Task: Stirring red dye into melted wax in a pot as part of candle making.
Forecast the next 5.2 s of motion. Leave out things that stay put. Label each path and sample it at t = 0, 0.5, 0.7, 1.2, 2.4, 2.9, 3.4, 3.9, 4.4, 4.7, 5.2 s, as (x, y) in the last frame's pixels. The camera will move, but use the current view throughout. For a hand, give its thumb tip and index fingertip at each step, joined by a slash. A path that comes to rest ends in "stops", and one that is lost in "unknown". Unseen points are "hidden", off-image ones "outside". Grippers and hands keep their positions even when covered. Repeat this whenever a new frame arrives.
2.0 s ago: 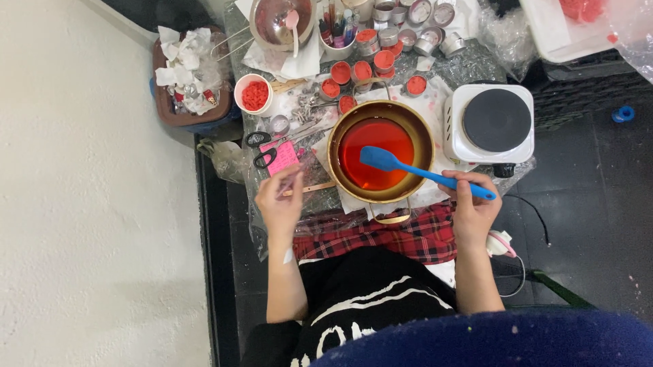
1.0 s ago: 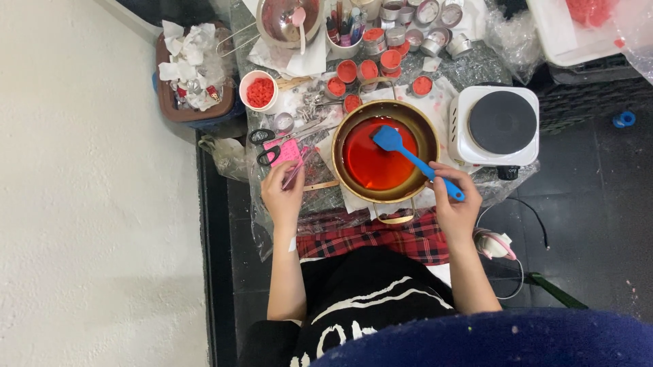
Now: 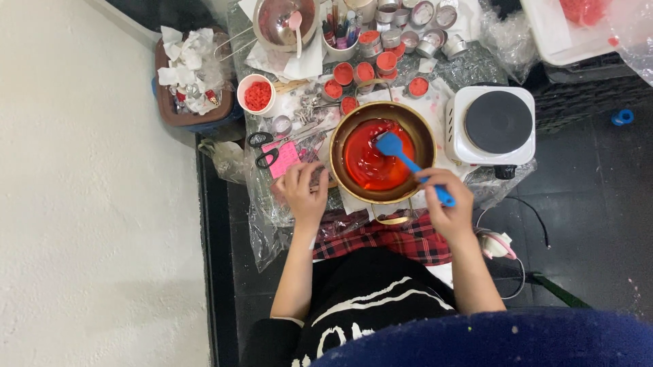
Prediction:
blue silicone spatula: (414, 168) (404, 184) (418, 197) (430, 176) (417, 170) (403, 177) (417, 190) (435, 172) (417, 165) (433, 175) (434, 192)
right hand: (429, 184)/(429, 184) (417, 191)/(417, 194) (434, 194)/(428, 208) (448, 172)/(436, 188) (430, 171)/(426, 183) (419, 178)/(414, 188) (437, 180)/(431, 197) (453, 167)/(438, 182) (432, 169)/(422, 175) (444, 171)/(435, 184) (459, 174)/(448, 195)

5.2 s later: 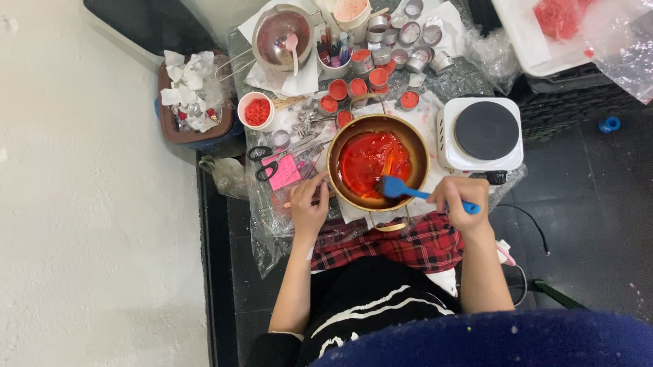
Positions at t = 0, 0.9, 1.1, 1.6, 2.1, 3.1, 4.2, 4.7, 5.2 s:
blue silicone spatula: (428, 197) (418, 194) (407, 186) (395, 183) (394, 183) (409, 185) (437, 190) (430, 189) (402, 176)
right hand: (452, 178)/(442, 199) (439, 176)/(431, 198) (429, 170)/(421, 189) (416, 167)/(409, 186) (412, 168)/(408, 186) (428, 170)/(418, 189) (460, 174)/(448, 197) (448, 175)/(439, 199) (414, 170)/(410, 188)

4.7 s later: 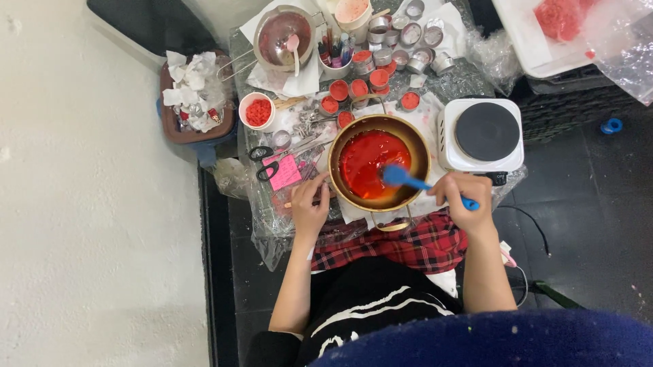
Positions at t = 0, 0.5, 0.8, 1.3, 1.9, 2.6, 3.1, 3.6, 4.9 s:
blue silicone spatula: (431, 189) (403, 175) (396, 172) (409, 162) (410, 182) (426, 185) (445, 191) (397, 165) (392, 188)
right hand: (449, 175)/(440, 198) (415, 169)/(411, 187) (411, 165)/(406, 182) (422, 160)/(417, 180) (429, 167)/(424, 187) (445, 172)/(437, 191) (463, 176)/(452, 201) (403, 165)/(399, 174) (400, 186)/(398, 198)

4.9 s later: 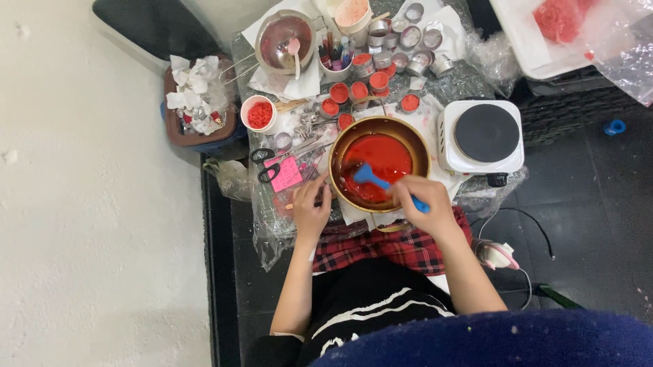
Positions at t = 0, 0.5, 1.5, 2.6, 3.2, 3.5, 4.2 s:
blue silicone spatula: (391, 189) (401, 200) (404, 205) (391, 191) (422, 182) (434, 186) (415, 182)
right hand: (399, 187)/(397, 199) (409, 190)/(405, 207) (415, 197)/(414, 216) (403, 191)/(398, 204) (444, 192)/(433, 206) (458, 209)/(443, 216) (425, 186)/(419, 192)

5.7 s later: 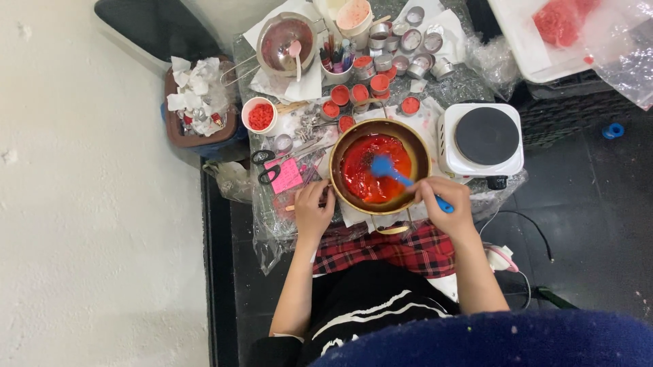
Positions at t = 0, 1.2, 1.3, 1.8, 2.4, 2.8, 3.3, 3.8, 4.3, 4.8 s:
blue silicone spatula: (412, 185) (427, 202) (436, 190) (434, 194) (403, 185) (398, 183) (405, 183) (409, 185) (415, 187) (428, 194)
left hand: (330, 190)/(328, 181) (330, 189)/(328, 181) (330, 189)/(327, 180) (402, 242)/(405, 226) (404, 238)/(407, 230) stops
right hand: (426, 182)/(420, 195) (445, 188)/(438, 205) (446, 186)/(439, 205) (444, 189)/(437, 204) (416, 172)/(413, 189) (413, 170)/(411, 186) (420, 173)/(415, 186) (425, 175)/(420, 190) (429, 181)/(426, 193) (441, 182)/(437, 197)

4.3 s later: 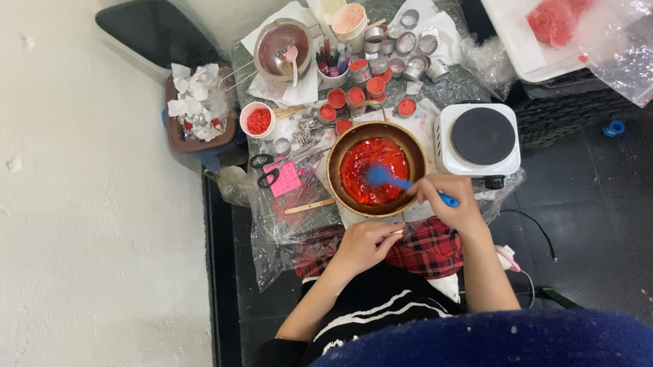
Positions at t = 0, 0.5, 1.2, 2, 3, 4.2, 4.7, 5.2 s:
blue silicone spatula: (411, 187) (424, 193) (427, 208) (432, 215) (391, 184) (404, 180) (419, 180) (421, 201)
right hand: (425, 180)/(422, 192) (437, 180)/(433, 196) (432, 197)/(435, 217) (449, 205)/(444, 224) (401, 191)/(396, 193) (411, 188)/(406, 190) (426, 188)/(423, 191) (428, 194)/(424, 205)

